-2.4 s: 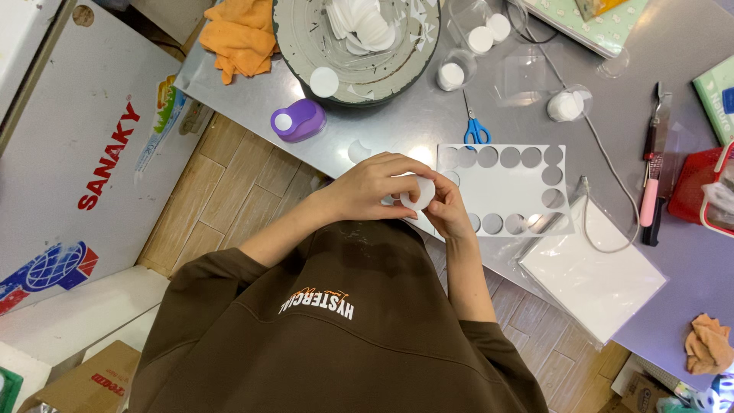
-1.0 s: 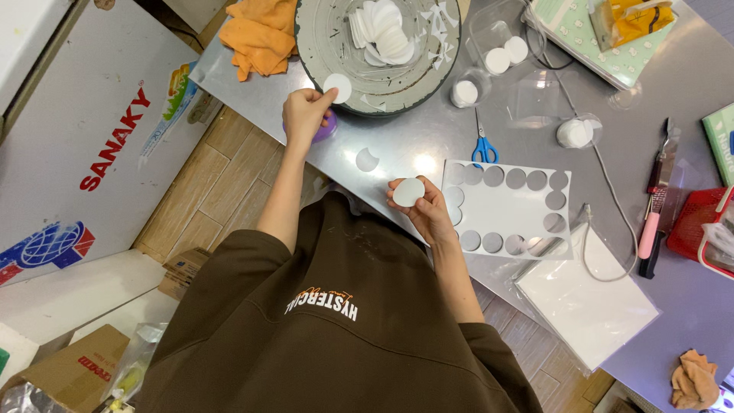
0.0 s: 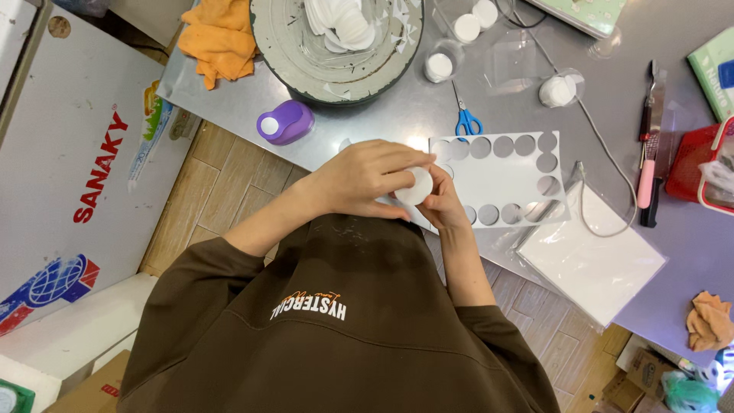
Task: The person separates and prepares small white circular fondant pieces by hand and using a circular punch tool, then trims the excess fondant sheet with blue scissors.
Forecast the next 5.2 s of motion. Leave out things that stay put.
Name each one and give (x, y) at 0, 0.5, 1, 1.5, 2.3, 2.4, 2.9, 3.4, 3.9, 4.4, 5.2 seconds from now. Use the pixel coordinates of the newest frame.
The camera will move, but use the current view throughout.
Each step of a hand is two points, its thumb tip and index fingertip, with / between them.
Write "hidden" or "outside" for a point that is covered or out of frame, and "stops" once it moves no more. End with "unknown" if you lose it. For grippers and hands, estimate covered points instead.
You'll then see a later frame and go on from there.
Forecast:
white round disc stack: (414, 187) (417, 201) (416, 208) (421, 203) (417, 172) (417, 166) (417, 166) (392, 173) (377, 167) (367, 159) (368, 144)
single white round disc: (414, 185) (414, 199) (413, 207) (418, 201) (414, 169) (414, 162) (415, 162) (396, 170) (389, 164) (383, 158) (384, 150)
left hand: (403, 213)/(399, 186) (403, 222)/(401, 199) (406, 221)/(407, 205) (406, 219)/(409, 204) (403, 182)/(402, 166) (403, 168)/(400, 153) (404, 164)/(394, 147) (386, 162)/(393, 155) (385, 157)/(384, 149) (384, 159)/(374, 153) (372, 147)/(360, 143)
right hand: (429, 198)/(408, 164) (427, 215)/(404, 176) (430, 217)/(405, 180) (431, 217)/(412, 178) (415, 190)/(417, 167) (411, 177)/(415, 164) (410, 171)/(413, 171) (397, 173)/(401, 168) (394, 168)/(401, 160) (389, 162)/(393, 155) (401, 148)/(400, 141)

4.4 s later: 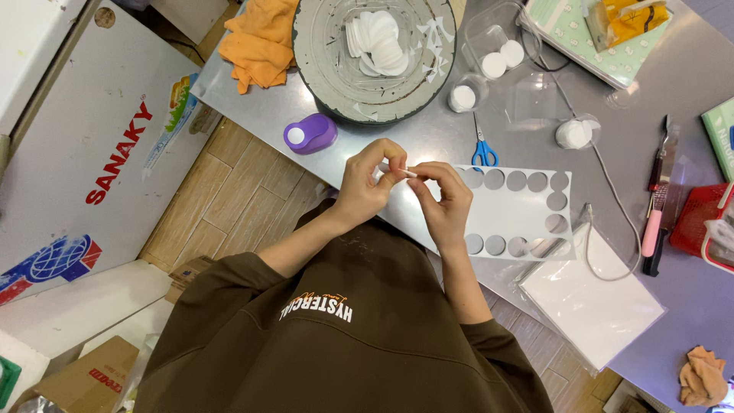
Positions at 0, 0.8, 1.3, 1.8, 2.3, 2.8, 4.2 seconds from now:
white round disc stack: (407, 173) (408, 164) (408, 99) (403, 90) (394, 89) (349, 101) (349, 101)
single white round disc: (407, 173) (408, 166) (409, 101) (403, 94) (395, 94) hidden hidden
white crescent-shaped piece: (370, 163) (370, 163) (370, 163) (370, 163) (370, 163) (372, 180) (444, 192)
left hand: (407, 173)/(398, 167) (395, 161)/(384, 156) (390, 97)/(381, 84) (385, 82)/(384, 78) (387, 89)/(386, 86) (369, 194)/(369, 179) (434, 180)/(439, 174)
right hand: (411, 178)/(416, 171) (423, 164)/(423, 158) (420, 97)/(425, 93) (413, 89)/(420, 87) (403, 86)/(412, 88) (427, 145)/(431, 152) (443, 187)/(447, 181)

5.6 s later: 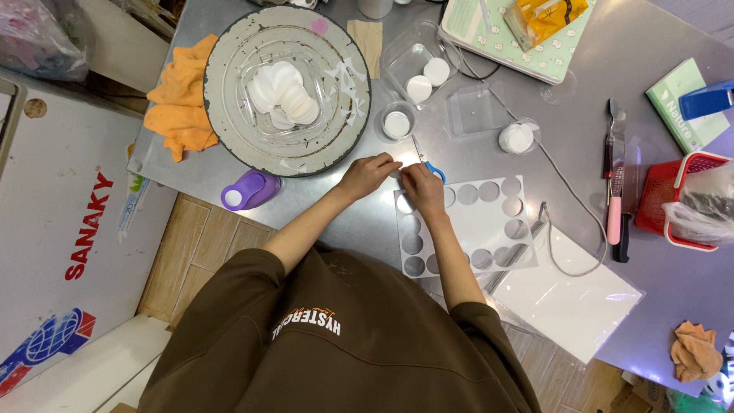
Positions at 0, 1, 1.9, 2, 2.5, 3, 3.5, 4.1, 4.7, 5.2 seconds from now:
white sheet with punched holes: (464, 226) (464, 226) (464, 226) (464, 226) (464, 226) (464, 226) (464, 226) (484, 218) (486, 226) (511, 399)
left hand: (388, 169)/(398, 163) (400, 180)/(419, 152) (402, 166)/(404, 162) (400, 147)/(402, 144) (388, 104)/(388, 109) (386, 106)/(384, 111) (389, 104)/(389, 106) (406, 220)/(423, 215) (407, 220)/(425, 213) (425, 200)/(437, 187)
right hand: (403, 175)/(405, 172) (421, 175)/(423, 166) (417, 170)/(416, 165) (422, 161)/(421, 154) (427, 178)/(429, 169) (425, 181)/(425, 172) (486, 199)/(493, 193) (479, 236)/(481, 231) (464, 204)/(466, 205) (477, 226)/(477, 216)

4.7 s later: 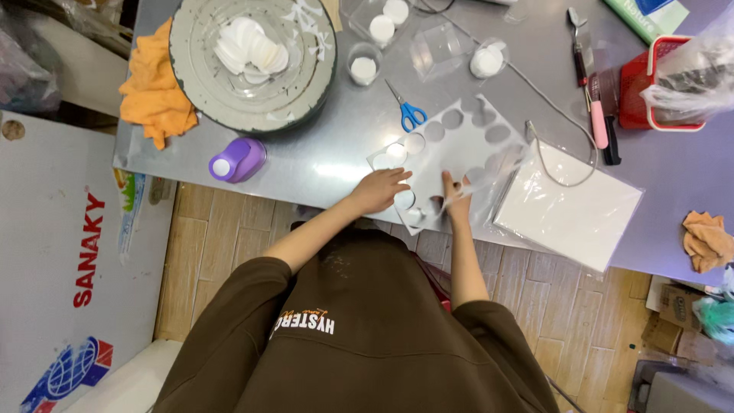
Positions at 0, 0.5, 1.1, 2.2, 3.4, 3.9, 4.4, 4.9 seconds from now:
white sheet with punched holes: (450, 161) (425, 167) hidden hidden (347, 222) (321, 210) (321, 188) (347, 192)
left hand: (391, 195)/(407, 186) (393, 155)/(403, 142) (349, 162)/(359, 156) (354, 170)/(367, 155) (389, 205)/(394, 183) (382, 183)/(385, 162) (386, 190)/(386, 177) (358, 223)/(345, 203)
right hand: (444, 172)/(447, 174) (452, 179)/(452, 171) (465, 200)/(470, 185) (466, 191)/(463, 182) (460, 180)/(459, 171) (447, 175)/(449, 156) (435, 176)/(435, 167) (437, 178)/(440, 172)

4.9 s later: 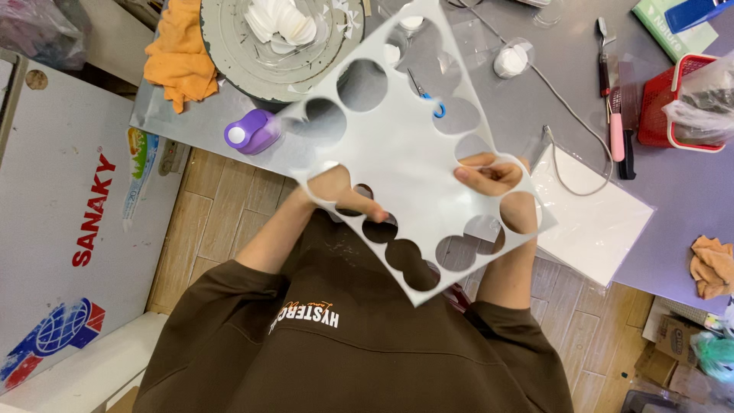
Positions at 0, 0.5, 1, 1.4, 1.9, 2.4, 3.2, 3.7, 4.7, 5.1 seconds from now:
white sheet with punched holes: (407, 158) (384, 135) (375, 130) (370, 132) (360, 144) (247, 162) (173, 250) (200, 239) (254, 173) (248, 176)
blue-handled scissors: (429, 100) (429, 100) (429, 100) (429, 100) (429, 100) (446, 85) (270, 319) (169, 199) (275, 137) (263, 130)
left hand: (375, 213)/(363, 193) (394, 165)/(396, 171) (380, 152)/(390, 183) (369, 151)/(391, 166) (371, 168)/(380, 181) (279, 166)/(285, 155) (207, 243)/(212, 229) (223, 244)/(249, 222) (156, 208)/(165, 196) (139, 218)/(123, 196)
right hand: (460, 176)/(463, 170) (469, 138)/(462, 125) (443, 209)/(463, 179) (422, 204)/(446, 185) (429, 167)/(429, 168) (449, 99)/(458, 86) (352, 295)/(326, 275) (271, 179)/(253, 152) (321, 128)/(320, 101) (315, 130)/(322, 103)

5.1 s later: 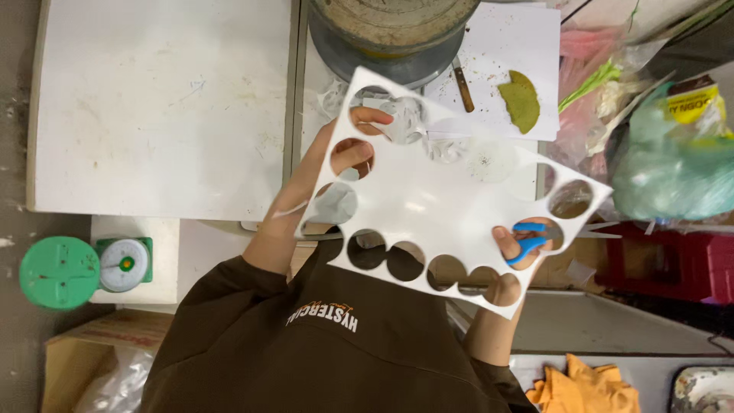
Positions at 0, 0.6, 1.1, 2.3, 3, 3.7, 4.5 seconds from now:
white sheet with punched holes: (438, 204) (427, 195) (403, 186) (382, 183) (437, 169) (387, 139) (302, 126)
blue-handled scissors: (536, 237) (527, 226) (499, 210) (504, 189) (512, 215) (471, 185) (416, 235)
left hand: (373, 149)/(384, 126) (347, 183)/(350, 154) (316, 207)/(352, 194) (334, 201)/(340, 206) (363, 190)/(373, 164) (396, 179)/(386, 207) (337, 143)/(358, 155)
right hand: (499, 232)/(524, 226) (487, 221)/(506, 218) (461, 200)/(482, 194) (496, 211)/(491, 167) (484, 208)/(497, 204) (434, 181)/(454, 181) (416, 260)/(397, 234)

